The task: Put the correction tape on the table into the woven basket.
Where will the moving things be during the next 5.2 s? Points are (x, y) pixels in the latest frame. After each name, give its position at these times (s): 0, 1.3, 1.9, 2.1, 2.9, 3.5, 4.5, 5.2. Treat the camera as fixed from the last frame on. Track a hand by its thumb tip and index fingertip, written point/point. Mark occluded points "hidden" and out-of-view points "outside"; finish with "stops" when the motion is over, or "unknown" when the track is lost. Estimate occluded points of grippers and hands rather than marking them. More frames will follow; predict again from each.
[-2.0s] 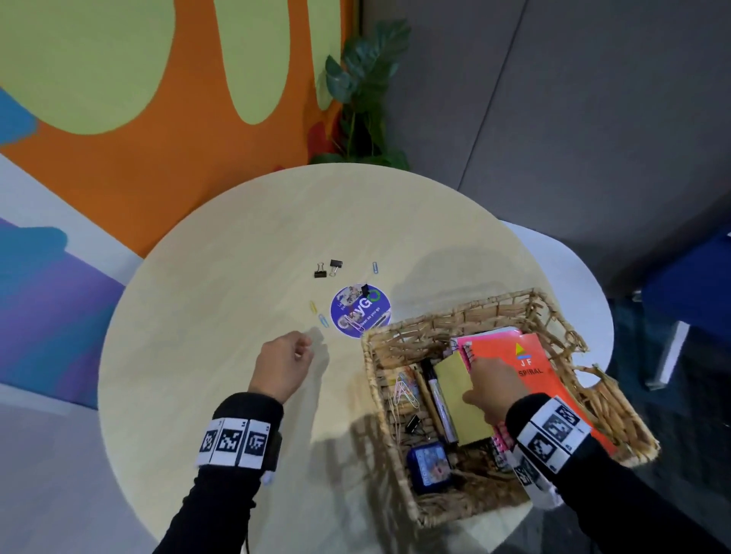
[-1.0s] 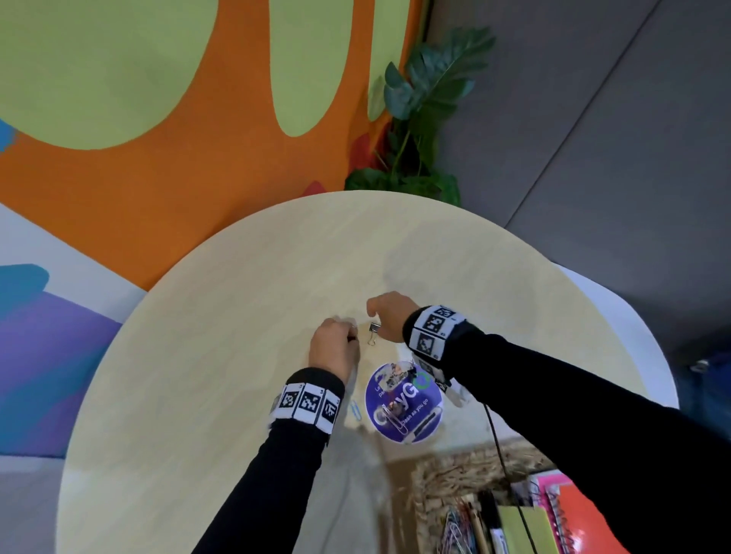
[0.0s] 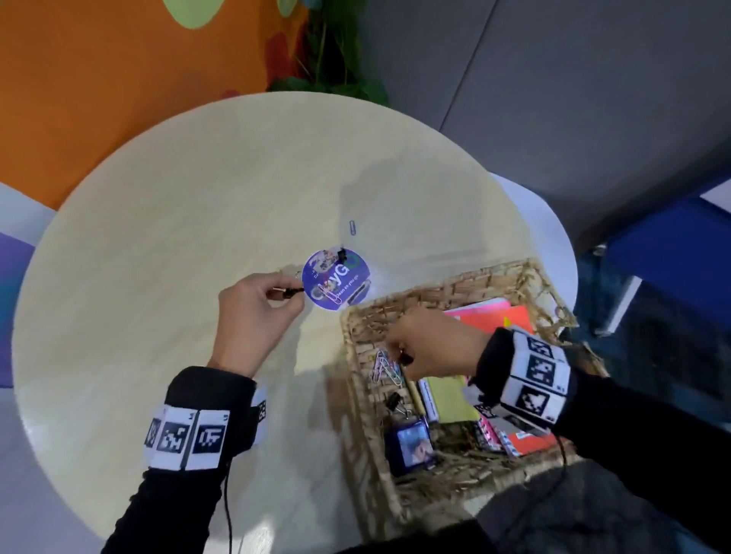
left hand: (300, 295)/(304, 286) (437, 426)/(426, 418) (291, 290)/(293, 297) (297, 282)/(293, 293) (298, 282)/(300, 282) (396, 346)/(393, 345) (276, 272)/(280, 278) (280, 271)/(283, 275)
right hand: (410, 365)/(399, 360) (472, 384)/(479, 374) (357, 198)/(352, 206) (337, 233)/(332, 231) (392, 313)/(394, 312) (409, 421)/(413, 402) (417, 220)/(416, 223) (361, 218)/(359, 206)

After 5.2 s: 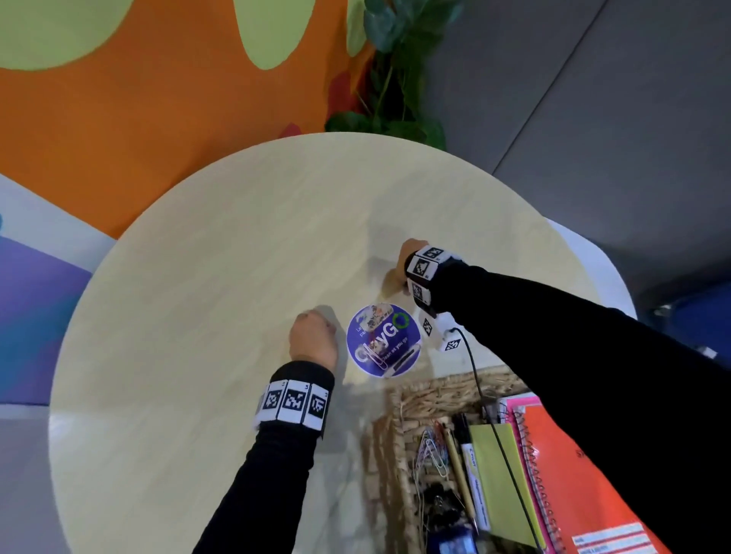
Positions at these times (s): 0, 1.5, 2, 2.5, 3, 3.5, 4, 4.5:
white paper clip: (379, 364) (379, 364) (379, 364) (379, 364) (357, 385) (332, 408) (339, 393) hidden
left hand: (325, 325)/(326, 327) (450, 460)/(449, 453) (467, 415)/(462, 411) (377, 365)/(378, 366) (378, 361)/(369, 366) (334, 408)/(328, 416) (344, 397)/(340, 397) (465, 468)/(462, 463)
right hand: (418, 279)/(416, 263) (518, 437)/(521, 443) (543, 466)/(542, 474) (440, 270)/(433, 276) (380, 315)/(366, 314) (374, 331)/(378, 338) (445, 432)/(439, 438) (495, 437)/(504, 428)

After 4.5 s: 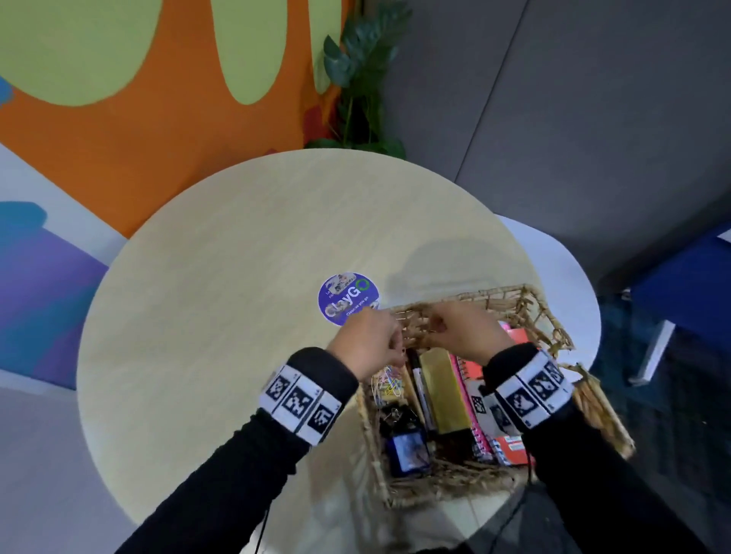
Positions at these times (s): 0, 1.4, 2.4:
woven basket: (485, 394) (456, 375) (209, 249)
left hand: (400, 358)/(398, 355) (351, 380)/(346, 361) (109, 282)/(102, 282)
right hand: (424, 339)/(432, 334) (593, 404)/(588, 413) (289, 189)/(291, 195)

